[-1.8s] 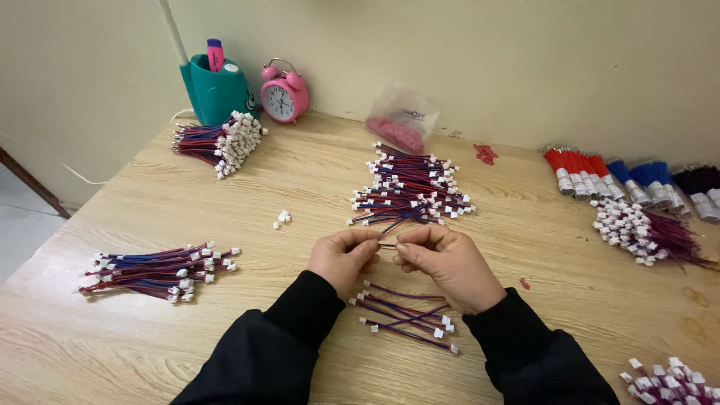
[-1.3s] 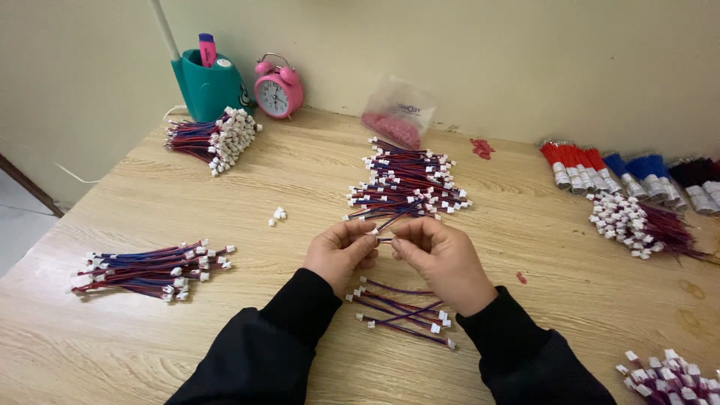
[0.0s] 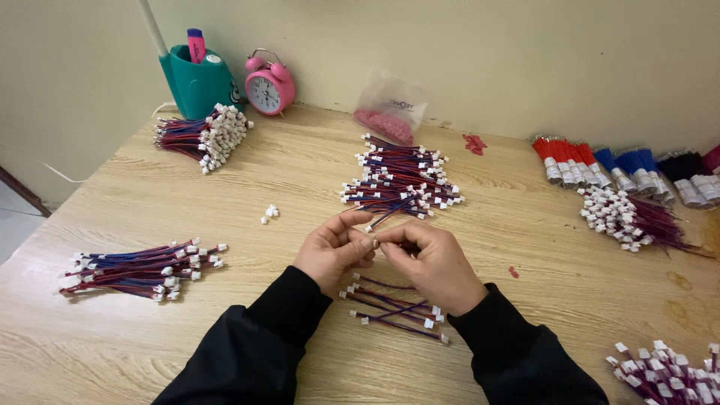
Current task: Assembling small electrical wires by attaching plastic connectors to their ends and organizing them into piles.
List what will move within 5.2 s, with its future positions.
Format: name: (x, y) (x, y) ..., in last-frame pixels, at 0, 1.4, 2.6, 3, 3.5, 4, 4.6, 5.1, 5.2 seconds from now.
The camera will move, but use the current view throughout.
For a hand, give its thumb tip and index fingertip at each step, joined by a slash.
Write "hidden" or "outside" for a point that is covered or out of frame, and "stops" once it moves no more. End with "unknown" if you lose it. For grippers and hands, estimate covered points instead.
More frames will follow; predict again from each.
red and blue wire with white connectors: (389, 213) (401, 228) (404, 235) (400, 238) (389, 243) (379, 240) (376, 246) stops
left hand: (372, 241)/(369, 219) (367, 245)/(370, 235) (371, 244)/(370, 235) (372, 244)/(372, 239) (370, 241)/(373, 235) (372, 241)/(372, 236) (376, 245)/(369, 232) (376, 243)/(368, 228) (373, 242)/(366, 227)
right hand: (384, 244)/(374, 236) (507, 263)/(503, 256) (476, 350)/(476, 339) (469, 351)/(476, 351) (417, 266)/(415, 259) (386, 245)/(383, 233) (377, 249)/(373, 239) stops

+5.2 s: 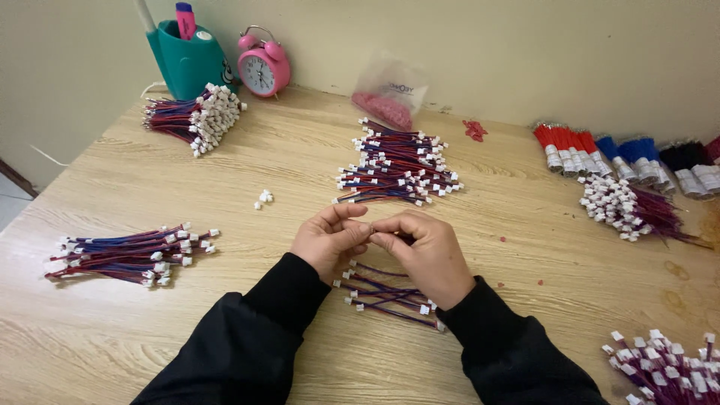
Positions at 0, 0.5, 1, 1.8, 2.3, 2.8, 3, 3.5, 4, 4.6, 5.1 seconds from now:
red and blue wire with white connectors: (371, 232) (379, 236) (401, 319) stops
red and blue wire with white connectors: hidden hidden (379, 196) (366, 188) (389, 214) (383, 226) (381, 229) (382, 229) (379, 231) (388, 271) hidden
red and blue wire with white connectors: hidden hidden hidden hidden hidden hidden hidden hidden hidden (378, 187) (391, 192)
left hand: (371, 228)/(364, 213) (379, 235)/(373, 210) (359, 208)/(356, 203) (351, 205)/(349, 199) (365, 218)/(365, 210) (374, 227)/(371, 209) (378, 232)/(373, 214) (377, 229)/(373, 209) (373, 228)/(369, 206) (328, 200)/(326, 192) (345, 200)/(339, 192)
right hand: (373, 235)/(370, 224) (384, 241)/(376, 232) (531, 224)/(523, 215) (494, 275)/(501, 279) (417, 242)/(408, 223) (388, 229)/(383, 222) (384, 236)/(381, 231) (382, 233)/(380, 230) (387, 232)/(379, 226) (395, 249)/(387, 245) (565, 284)/(564, 280)

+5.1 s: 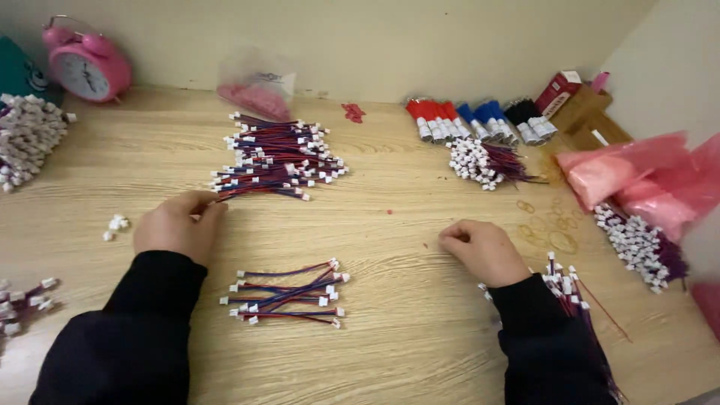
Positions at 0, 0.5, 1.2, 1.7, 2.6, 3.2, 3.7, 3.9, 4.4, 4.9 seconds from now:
red and blue wire with white connectors: (259, 190) (263, 224) (240, 220) (244, 225) (243, 232) (251, 236) (258, 239) (284, 274) hidden hidden
red and blue wire with white connectors: hidden hidden hidden hidden hidden hidden hidden hidden (252, 188) (274, 208)
left hand: (221, 207)/(214, 199) (235, 228)/(226, 211) (252, 228)/(251, 215) (253, 227)/(251, 214) (253, 228)/(248, 209) (257, 235)/(254, 212) (267, 240)/(259, 208) (198, 212)/(201, 196) (210, 201)/(204, 197) (247, 226)/(244, 217)
right hand: (442, 240)/(442, 236) (424, 238)/(428, 239) (257, 234)/(256, 213) (256, 227)/(253, 221) (246, 237)/(241, 230) (255, 237)/(248, 233) (266, 242)/(254, 235) (278, 252)/(272, 247) (403, 207)/(395, 201) (392, 227)/(395, 224)

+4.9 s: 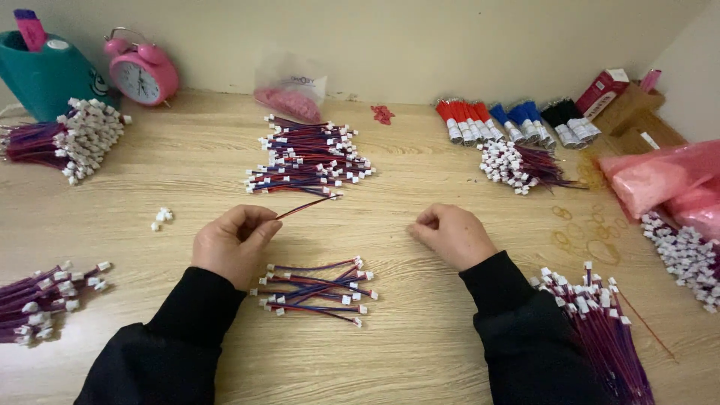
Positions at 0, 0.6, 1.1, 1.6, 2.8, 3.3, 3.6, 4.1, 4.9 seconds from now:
red and blue wire with white connectors: (302, 207) (310, 219) (311, 223) (310, 223) (309, 237) (308, 245) (305, 242) (299, 234) (302, 232)
left hand: (276, 223)/(274, 215) (278, 225)/(276, 217) (277, 225)/(276, 218) (276, 226)/(278, 219) (308, 240)/(310, 235) (302, 235)/(307, 237) (298, 230)/(304, 235) (293, 226)/(299, 227) (295, 230)/(302, 221)
right hand: (416, 230)/(419, 227) (410, 229)/(415, 223) (419, 213)/(414, 206) (396, 216)/(400, 204) (302, 239)/(305, 229) (299, 234)/(295, 227) (300, 229)/(292, 220) (297, 229)/(295, 219) (300, 223)/(298, 221)

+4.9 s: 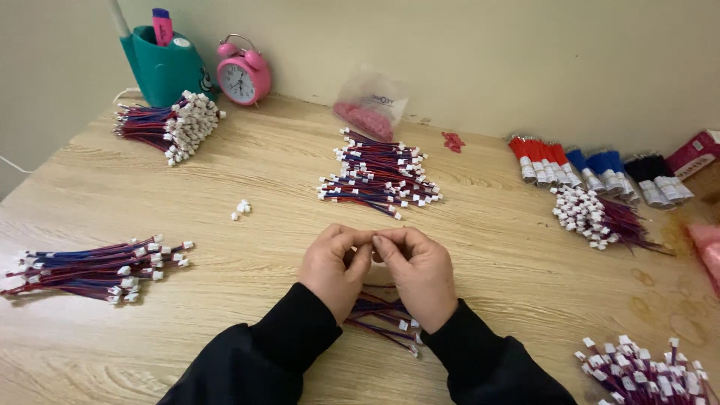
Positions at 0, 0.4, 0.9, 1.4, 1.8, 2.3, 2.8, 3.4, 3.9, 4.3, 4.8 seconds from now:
red and blue wire with white connectors: (374, 247) (374, 248) (378, 246) (374, 248) (374, 245) (373, 243) (370, 241) (388, 261) (382, 257) (375, 252) (360, 243)
left hand: (366, 244)/(375, 237) (369, 245)/(373, 237) (373, 241)/(374, 233) (371, 239)/(374, 244) (370, 243)/(373, 248) (369, 242)/(371, 236) (357, 239)/(359, 229) (351, 254)/(355, 247) (356, 253)/(360, 246) (355, 250)/(358, 243) (346, 242)/(351, 233)
right hand: (373, 239)/(371, 236) (377, 238)/(375, 235) (388, 231)/(381, 239) (376, 234)/(371, 237) (374, 240)/(369, 228) (377, 244)/(375, 240) (384, 236)/(381, 233) (407, 281)/(411, 261) (390, 292)/(392, 288) (394, 268)/(393, 267) (373, 245)/(371, 235)

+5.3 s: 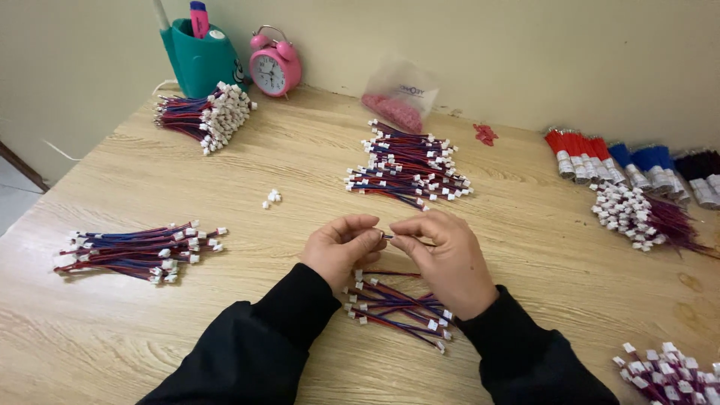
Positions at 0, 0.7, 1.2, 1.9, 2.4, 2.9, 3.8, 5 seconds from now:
red and blue wire with white connectors: (386, 236) (385, 239) (382, 239) (387, 243) (415, 287) (415, 287) hidden hidden
red and blue wire with white connectors: (394, 196) (394, 196) (394, 196) (394, 196) (394, 196) (387, 192) (408, 266) (408, 266)
red and blue wire with white connectors: hidden hidden hidden hidden hidden hidden (392, 203) (393, 219)
left hand: (380, 235)/(377, 222) (384, 241)/(376, 227) (379, 239)/(372, 222) (386, 245)/(382, 223) (337, 204)/(342, 192) (351, 193)/(343, 187) (360, 204)/(365, 197) (386, 219)/(386, 209)
right hand: (390, 235)/(388, 226) (385, 239)/(387, 235) (387, 239)/(383, 238) (393, 250)/(386, 241) (448, 226)/(443, 213) (412, 222)/(416, 220) (455, 235)/(452, 233) (405, 224)/(401, 215)

